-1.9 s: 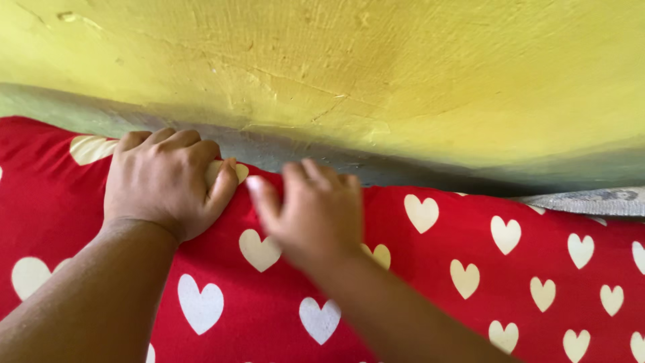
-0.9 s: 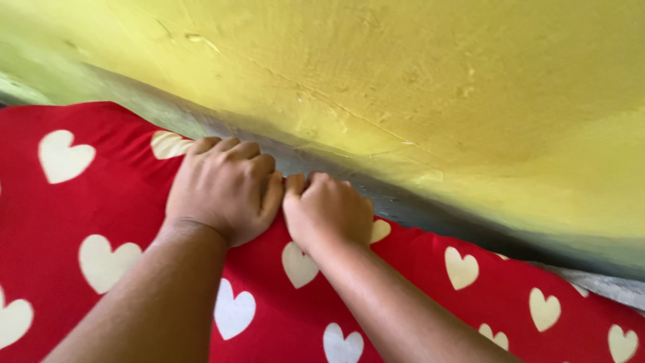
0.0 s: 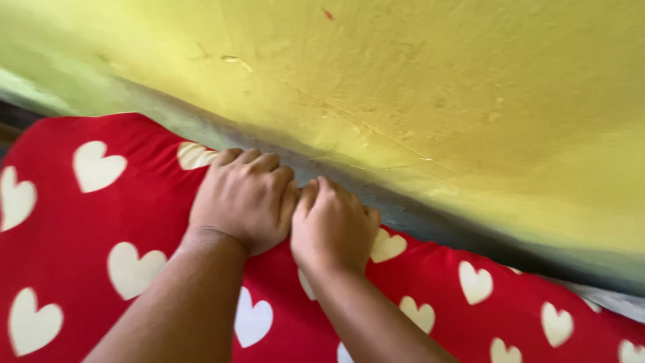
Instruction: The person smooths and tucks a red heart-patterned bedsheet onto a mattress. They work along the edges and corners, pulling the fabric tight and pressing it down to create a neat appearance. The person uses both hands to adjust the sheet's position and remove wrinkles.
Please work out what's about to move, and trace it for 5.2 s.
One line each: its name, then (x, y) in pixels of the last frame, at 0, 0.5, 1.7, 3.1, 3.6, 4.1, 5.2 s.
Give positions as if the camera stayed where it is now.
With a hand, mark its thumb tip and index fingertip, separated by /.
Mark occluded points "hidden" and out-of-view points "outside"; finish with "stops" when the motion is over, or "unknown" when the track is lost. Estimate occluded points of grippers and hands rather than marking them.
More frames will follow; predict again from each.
red bedsheet with white hearts: (277, 297) (265, 306) (218, 270) (204, 270) (198, 275) (187, 279) (192, 285)
left hand: (298, 180)/(281, 186) (294, 171)/(271, 182) (160, 126)/(127, 151) outside outside (9, 233)/outside (0, 200)/outside
right hand: (313, 178)/(315, 183) (319, 168)/(320, 200) (307, 172)/(310, 201) (310, 175)/(310, 208) (309, 176)/(312, 208) (307, 175)/(311, 201) (310, 174)/(315, 202)

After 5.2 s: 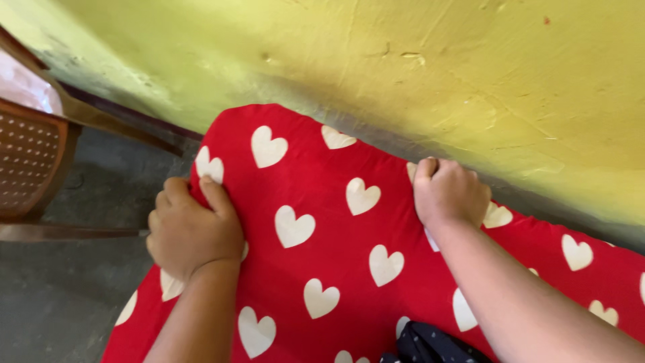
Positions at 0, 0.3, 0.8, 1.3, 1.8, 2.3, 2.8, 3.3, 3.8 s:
red bedsheet with white hearts: (343, 252) (337, 249) (330, 264) (317, 266) (348, 193) (369, 220) (326, 255) (326, 252) (344, 250)
left hand: (205, 180)/(186, 190) (207, 182)/(190, 193) (207, 180)/(191, 192) (206, 186)/(191, 194) (207, 186)/(191, 198) (206, 179)/(191, 196) (206, 181)/(190, 197) (206, 180)/(191, 196) (203, 183)/(190, 203)
right hand: (433, 160)/(429, 185) (433, 161)/(430, 181) (218, 183)/(204, 166) (195, 166)/(210, 153) (208, 154)/(213, 160) (221, 172)/(229, 109) (210, 157)/(265, 137) (224, 118)/(260, 126) (294, 169)/(340, 135)

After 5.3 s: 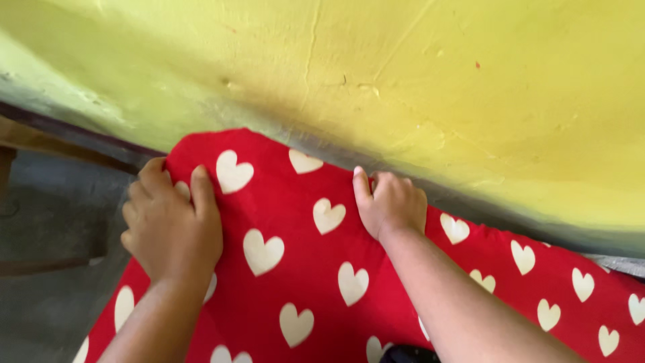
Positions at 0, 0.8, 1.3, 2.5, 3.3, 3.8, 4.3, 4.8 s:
red bedsheet with white hearts: (338, 267) (347, 241) (339, 255) (366, 271) (391, 262) (396, 275) (399, 297) (449, 327)
left hand: (202, 171)/(160, 164) (193, 124)/(199, 145) (191, 129)/(196, 144) (318, 145)/(283, 144) (352, 175)/(327, 160) (347, 177)/(326, 168) (349, 173)/(331, 163) (410, 205)/(386, 191)
right hand: (359, 169)/(373, 196) (364, 162)/(372, 184) (359, 167)/(369, 189) (361, 170)/(375, 198) (362, 168)/(373, 195) (361, 170)/(378, 210) (365, 176)/(369, 172) (436, 251)/(442, 203)

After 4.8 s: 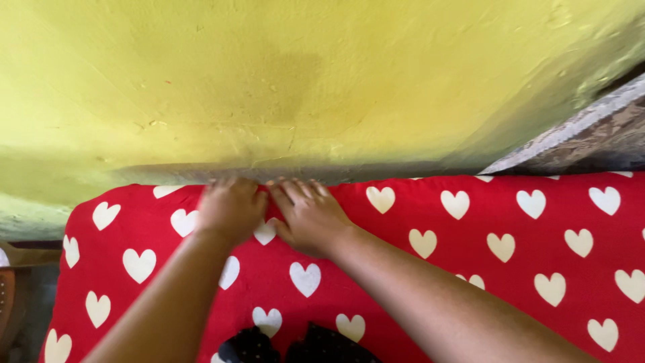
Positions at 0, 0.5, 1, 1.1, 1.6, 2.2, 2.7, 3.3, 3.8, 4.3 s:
red bedsheet with white hearts: (333, 282) (353, 279) (355, 264) (356, 256) (425, 234) (517, 259) (500, 235) (535, 254) (546, 314) (535, 296)
left hand: (260, 193)/(249, 190) (288, 188)/(260, 212) (287, 187)/(282, 189) (293, 190)/(293, 186) (294, 190)/(285, 196) (367, 213)/(336, 179) (367, 191)/(333, 206) (366, 198)/(355, 195) (393, 199)/(349, 211) (409, 189)/(382, 191)
right hand: (272, 219)/(274, 181) (296, 197)/(320, 209) (298, 191)/(323, 212) (300, 191)/(323, 210) (304, 184)/(312, 183) (380, 215)/(389, 172) (374, 189)/(394, 205) (376, 184)/(390, 193) (437, 203)/(447, 178) (435, 193)/(459, 210)

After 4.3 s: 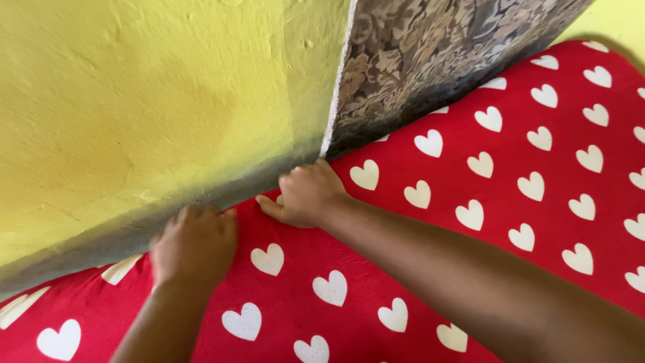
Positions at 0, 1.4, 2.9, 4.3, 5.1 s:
red bedsheet with white hearts: (388, 267) (438, 273) (433, 259) (445, 255) (444, 240)
left hand: (229, 210)/(212, 218) (303, 195)/(254, 199) (339, 164)/(313, 172) (341, 165)/(314, 173) (377, 174)/(367, 154)
right hand: (261, 202)/(299, 206) (349, 188)/(361, 143) (345, 150)/(361, 144) (367, 146)/(388, 155) (378, 142)/(385, 141)

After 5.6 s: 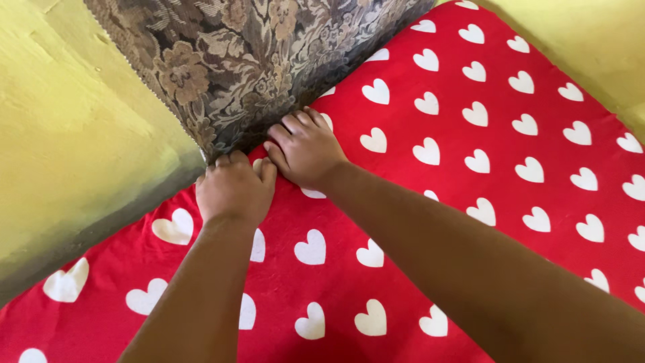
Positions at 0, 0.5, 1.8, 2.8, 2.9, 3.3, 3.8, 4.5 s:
red bedsheet with white hearts: (353, 237) (352, 221) (439, 160) (462, 160) (471, 163) (469, 168) (404, 254) (408, 242)
left hand: (268, 162)/(236, 164) (261, 151)/(241, 177) (301, 123)/(278, 143) (327, 144)/(305, 103) (328, 153)/(310, 104) (364, 135)/(356, 79) (283, 187)/(239, 190) (269, 184)/(237, 196)
right hand: (269, 145)/(276, 135) (267, 138)/(289, 133) (306, 102)/(323, 104) (315, 99)/(332, 75) (340, 107)/(358, 67) (425, 79)/(473, 71) (329, 172)/(383, 147) (325, 173)/(381, 143)

